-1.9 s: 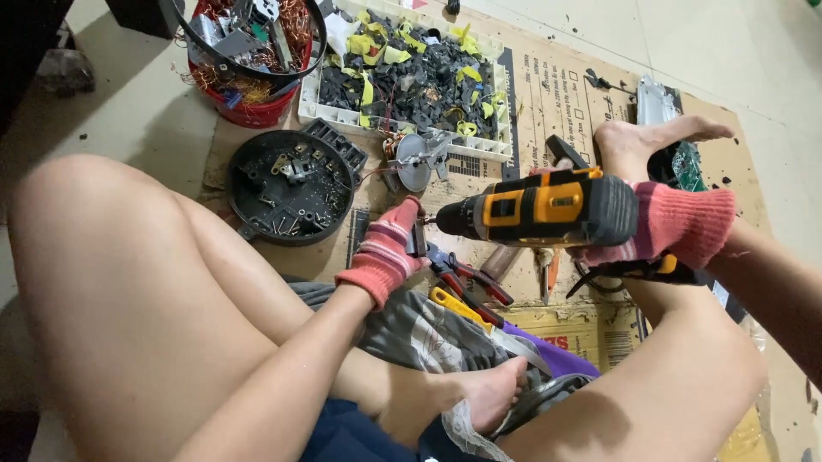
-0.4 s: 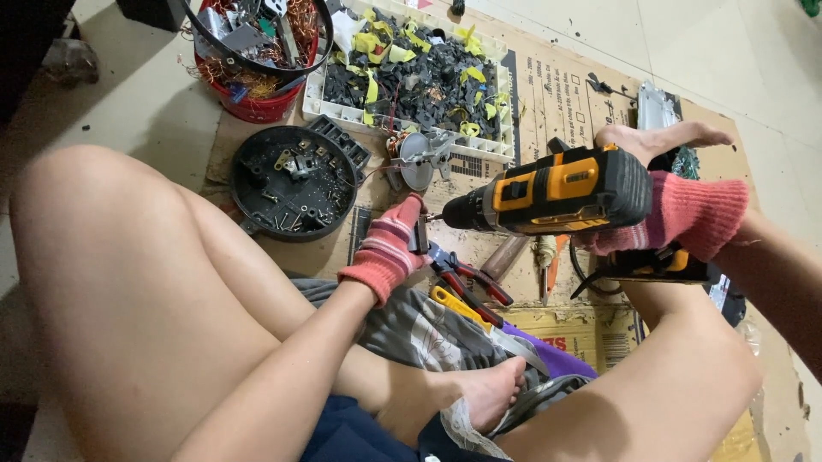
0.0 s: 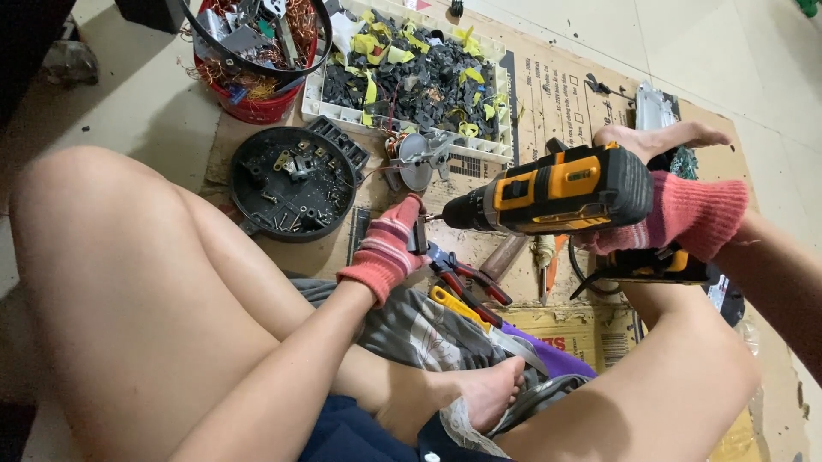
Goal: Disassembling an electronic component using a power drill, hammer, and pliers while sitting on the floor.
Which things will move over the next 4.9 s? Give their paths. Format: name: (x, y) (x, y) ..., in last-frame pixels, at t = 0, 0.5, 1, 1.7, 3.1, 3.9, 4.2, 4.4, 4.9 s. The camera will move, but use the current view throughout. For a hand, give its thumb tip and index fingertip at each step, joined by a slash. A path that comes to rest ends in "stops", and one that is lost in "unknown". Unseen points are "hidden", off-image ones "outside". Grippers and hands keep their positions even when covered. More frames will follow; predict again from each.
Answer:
orange and black cordless drill: (565, 195) (569, 197) (574, 197) (584, 201) (525, 253) stops
small metal-framed transformer: (419, 236) (419, 236) (419, 235) (422, 235) (441, 275) (403, 341) (380, 313) (375, 330) (382, 331)
long thin screw: hidden hidden hidden hidden hidden hidden (436, 318) (435, 304) (433, 296)
left hand: (431, 257)/(414, 198) (431, 257)/(415, 199) (429, 258)/(417, 204) (429, 260)/(421, 213) (444, 313)/(442, 227) (382, 405)/(430, 342) (388, 346)/(425, 295) (427, 356)/(442, 307) (473, 365)/(458, 293)
right hand: (601, 251)/(591, 177) (601, 250)/(590, 186) (609, 244)/(596, 240) (604, 244)/(594, 211) (475, 253)/(464, 257) (472, 324)/(455, 325) (457, 299)/(436, 282) (466, 298)/(452, 286) (460, 259)/(457, 258)

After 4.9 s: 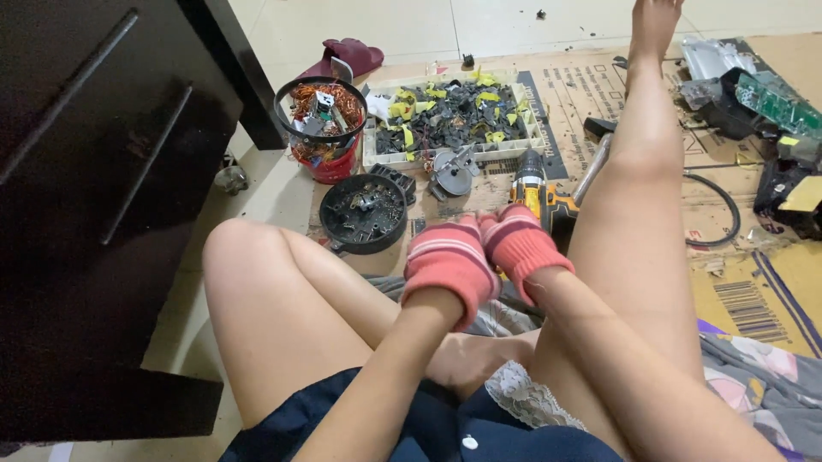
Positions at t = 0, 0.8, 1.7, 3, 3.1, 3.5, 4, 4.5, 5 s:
small metal-framed transformer: (419, 281) (435, 289) (449, 287) (408, 285) (403, 279) (375, 265) (409, 269) (410, 273) (424, 279)
long thin screw: (448, 243) (458, 246) (467, 233) (452, 227) (418, 226) (352, 221) stops
left hand: (490, 285)/(478, 243) (460, 276)/(467, 252) (471, 256)/(455, 257) (422, 260)/(427, 262) (406, 247)/(409, 254) (327, 242)/(401, 233) (371, 231)/(424, 236) (386, 220)/(426, 235) (416, 226)/(430, 245)
right hand: (479, 220)/(487, 228) (464, 229)/(455, 240) (468, 214)/(464, 211) (458, 211)/(453, 215) (424, 209)/(421, 218) (421, 213)/(418, 217) (432, 258)/(444, 268) (431, 256)/(439, 257) (436, 257)/(446, 262)

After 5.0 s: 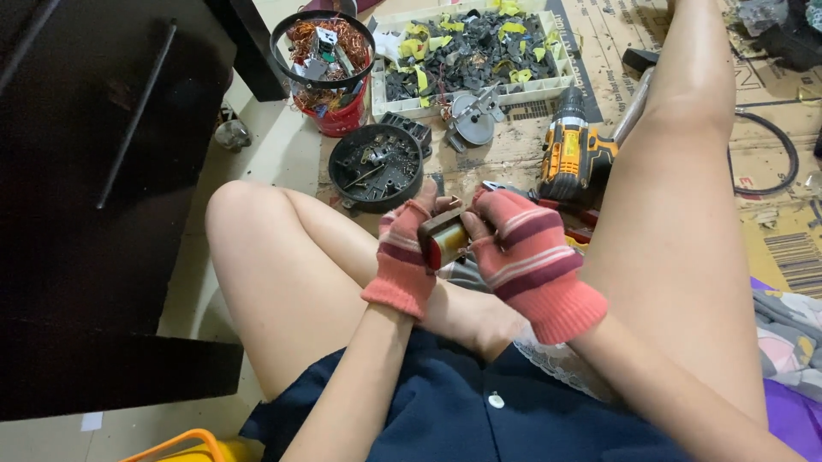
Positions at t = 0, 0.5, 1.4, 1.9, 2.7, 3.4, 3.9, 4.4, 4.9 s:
small metal-framed transformer: (446, 239) (453, 231) (455, 218) (477, 215) (492, 219) (439, 202) (442, 209) (444, 212) (448, 212)
left hand: (435, 180)/(451, 201) (440, 173)/(452, 192) (424, 166)/(443, 186) (441, 158)/(460, 175) (508, 270)/(498, 169) (415, 172)/(445, 178) (418, 165)/(469, 186) (409, 173)/(464, 200) (413, 176)/(465, 206)
right hand: (459, 214)/(471, 220) (472, 208)/(481, 216) (470, 203)/(471, 202) (494, 189)/(488, 179) (514, 223)/(499, 206) (488, 212)/(467, 209) (462, 216)/(467, 207) (465, 221)/(467, 208) (464, 228)/(468, 217)

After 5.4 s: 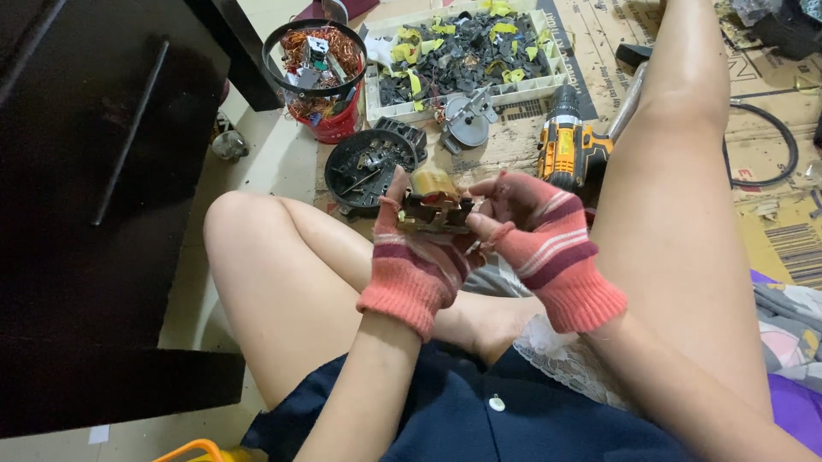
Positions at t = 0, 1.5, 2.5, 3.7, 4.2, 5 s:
small metal-framed transformer: (435, 201) (450, 203) (441, 215) (445, 222) (454, 231) (487, 210)
left hand: (399, 166)/(445, 191) (474, 216)/(451, 182) (466, 240)/(441, 188) (459, 247)/(445, 210) (456, 254)/(452, 208) (473, 267)/(440, 150)
right hand: (468, 217)/(470, 190) (471, 212)/(469, 193) (459, 216)/(453, 196) (464, 231)/(453, 210) (466, 236)/(450, 191) (483, 209)/(476, 199)

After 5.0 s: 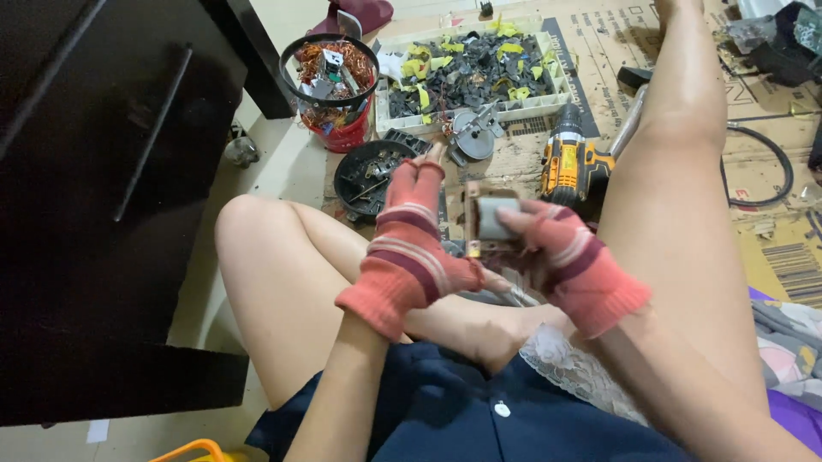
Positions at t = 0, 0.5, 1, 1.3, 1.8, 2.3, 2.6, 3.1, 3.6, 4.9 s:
small metal-framed transformer: (495, 219) (496, 218) (511, 208) (521, 209) (518, 210) (510, 215) (506, 211) (498, 206) (499, 206) (461, 138)
left hand: (481, 273)/(452, 161) (530, 266)/(489, 164) (524, 253)/(504, 153) (529, 219)/(500, 161) (525, 211)/(497, 172) (519, 215)/(495, 169) (510, 203)/(484, 182) (475, 192)/(464, 185) (469, 203)/(466, 184) (479, 150)/(437, 98)
right hand: (491, 219)/(483, 209) (522, 196)/(482, 203) (513, 191)/(482, 198) (540, 194)/(488, 194) (545, 194)/(493, 203) (541, 206)/(484, 225) (539, 202)/(479, 235) (534, 206)/(456, 248) (546, 203)/(473, 262) (493, 91)/(459, 126)

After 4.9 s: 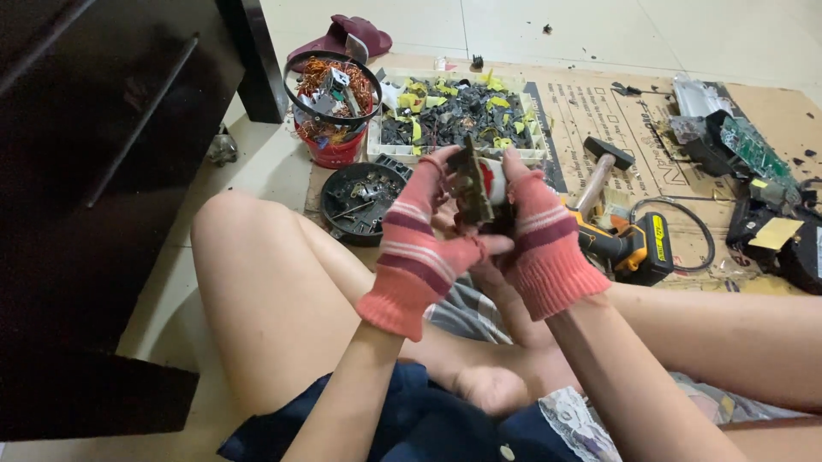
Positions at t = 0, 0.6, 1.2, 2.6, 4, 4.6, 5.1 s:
orange and black cordless drill: (601, 239) (601, 239) (601, 239) (601, 239) (628, 193) (659, 208) (656, 219)
small metal-framed transformer: (477, 185) (468, 197) (450, 173) (446, 233) (470, 216) (460, 227) (451, 236)
left hand: (510, 204)/(465, 147) (506, 223)/(468, 144) (461, 225)/(443, 138) (426, 209)/(448, 236) (478, 229)/(437, 205) (494, 206)/(455, 200) (473, 239)/(440, 224)
right hand: (506, 146)/(467, 171) (475, 245)/(488, 251) (450, 340)/(473, 357) (505, 265)/(481, 264) (593, 227)/(612, 224) (626, 222)/(666, 227) (508, 275)/(519, 253)

